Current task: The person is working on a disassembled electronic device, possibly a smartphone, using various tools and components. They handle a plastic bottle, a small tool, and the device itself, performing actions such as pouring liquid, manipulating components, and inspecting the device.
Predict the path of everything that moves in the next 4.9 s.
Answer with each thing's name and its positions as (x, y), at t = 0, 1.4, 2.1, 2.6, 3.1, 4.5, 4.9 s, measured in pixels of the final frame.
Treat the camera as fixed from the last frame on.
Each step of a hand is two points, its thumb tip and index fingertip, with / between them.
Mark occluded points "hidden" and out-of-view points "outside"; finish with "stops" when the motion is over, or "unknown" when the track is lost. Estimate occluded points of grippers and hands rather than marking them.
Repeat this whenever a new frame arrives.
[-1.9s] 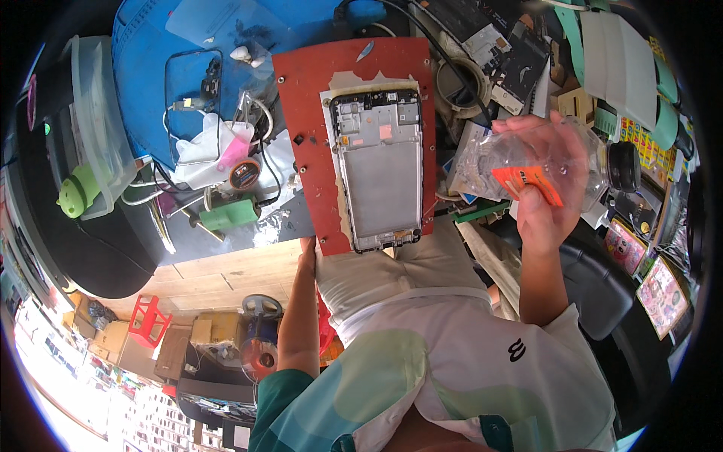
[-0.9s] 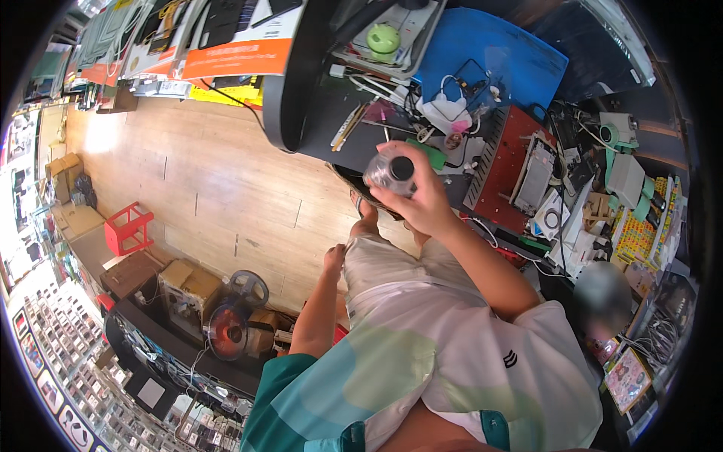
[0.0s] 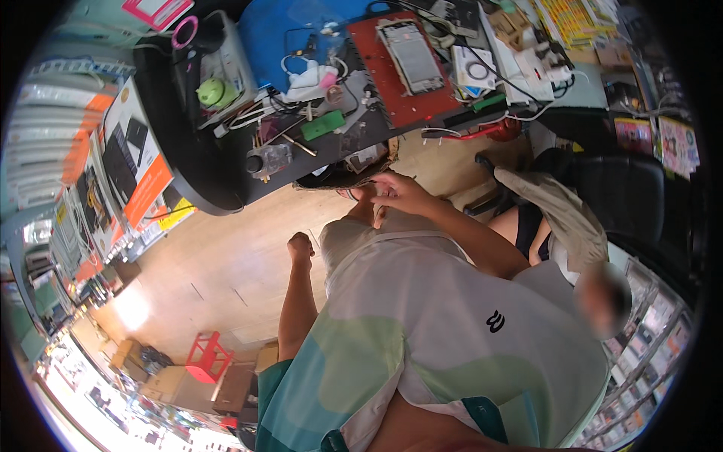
left hand: (303, 236)/(307, 240) (312, 307)/(320, 310) (288, 326)/(293, 323) (268, 323)/(275, 320) (210, 353)/(211, 350) (196, 377)/(197, 373) (154, 356)/(150, 352)
right hand: (377, 200)/(377, 180) (424, 201)/(428, 210) (252, 222)/(259, 220) (162, 276)/(164, 272) (166, 272)/(165, 267) (151, 343)/(150, 341) (200, 405)/(200, 404)

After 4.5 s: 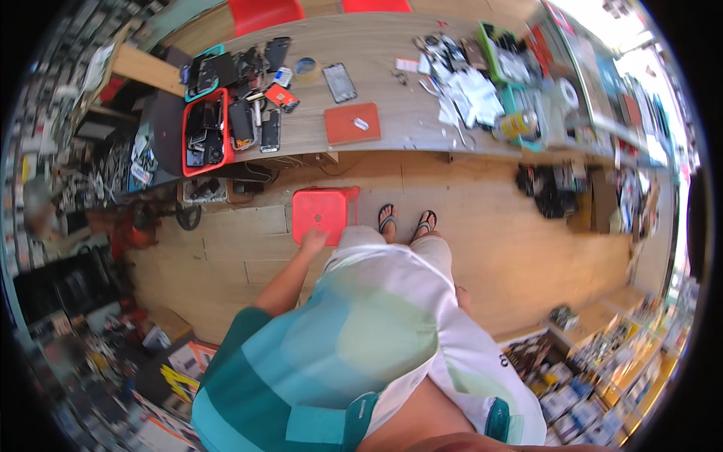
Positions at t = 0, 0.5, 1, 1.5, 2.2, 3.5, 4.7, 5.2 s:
small razor blade: (360, 123) (360, 123) (355, 136) (355, 134) hidden (127, 349) (94, 350) (93, 364)
left hand: (327, 231)/(324, 236) (375, 325)/(380, 332) (411, 326)/(417, 330) (422, 326)/(428, 325) (365, 361)/(369, 359) (147, 333)/(150, 331) (106, 341)/(108, 339) (112, 363)/(112, 360)
right hand: (454, 290)/(459, 290) (375, 141)/(383, 137) (358, 142)/(362, 134) (359, 138)/(358, 133) (362, 229)/(368, 228) (146, 329)/(145, 328) (104, 339)/(105, 340) (103, 354)/(105, 356)

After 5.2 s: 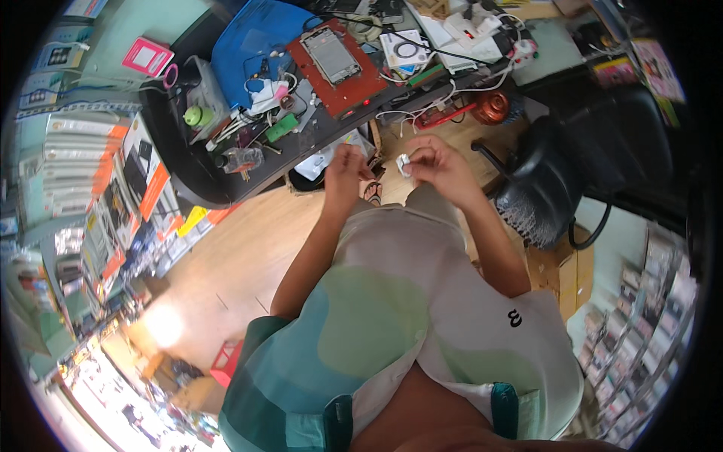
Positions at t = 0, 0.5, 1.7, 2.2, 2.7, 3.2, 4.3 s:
small razor blade: (403, 165) (405, 110) (321, 124) (363, 75) (391, 59) (381, 60) (386, 62)
left hand: (357, 151)/(363, 160) (394, 118)/(391, 110) (301, 125)/(315, 123) (336, 130)/(342, 132) (362, 141)/(364, 146) (330, 84)/(317, 83) (367, 72)/(335, 58)
right hand: (408, 169)/(408, 148) (415, 107)/(401, 89) (329, 118)/(318, 109) (376, 74)/(371, 75) (393, 53)/(388, 56) (383, 52)/(377, 53) (390, 59)/(385, 56)

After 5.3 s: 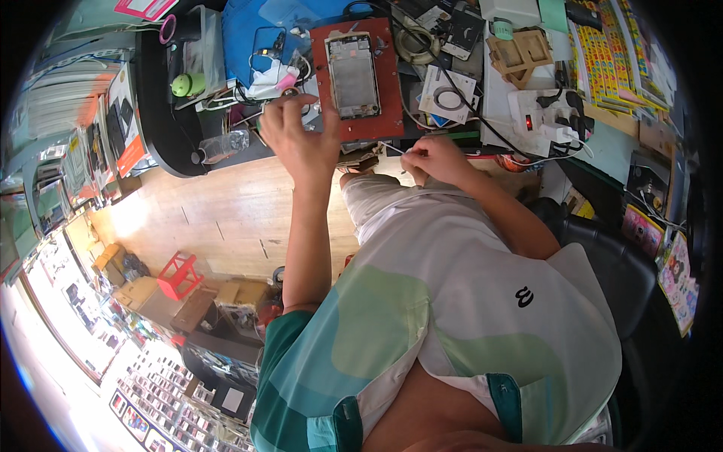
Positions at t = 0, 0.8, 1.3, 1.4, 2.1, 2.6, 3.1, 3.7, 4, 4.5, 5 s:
left hand: (327, 105)/(313, 103) (346, 95)/(332, 89) (344, 88)/(330, 79) (342, 86)/(327, 77) (330, 91)/(317, 83) (308, 215)/(309, 219) (316, 181)/(319, 183) (313, 195)/(317, 197) stops
right hand: (404, 159)/(414, 159) (390, 141)/(400, 151) (388, 144)/(388, 163) (387, 144)/(387, 162) (389, 144)/(388, 158) (396, 161)/(404, 164) (405, 156)/(409, 164) (409, 157)/(413, 166) (408, 155)/(411, 162) stops

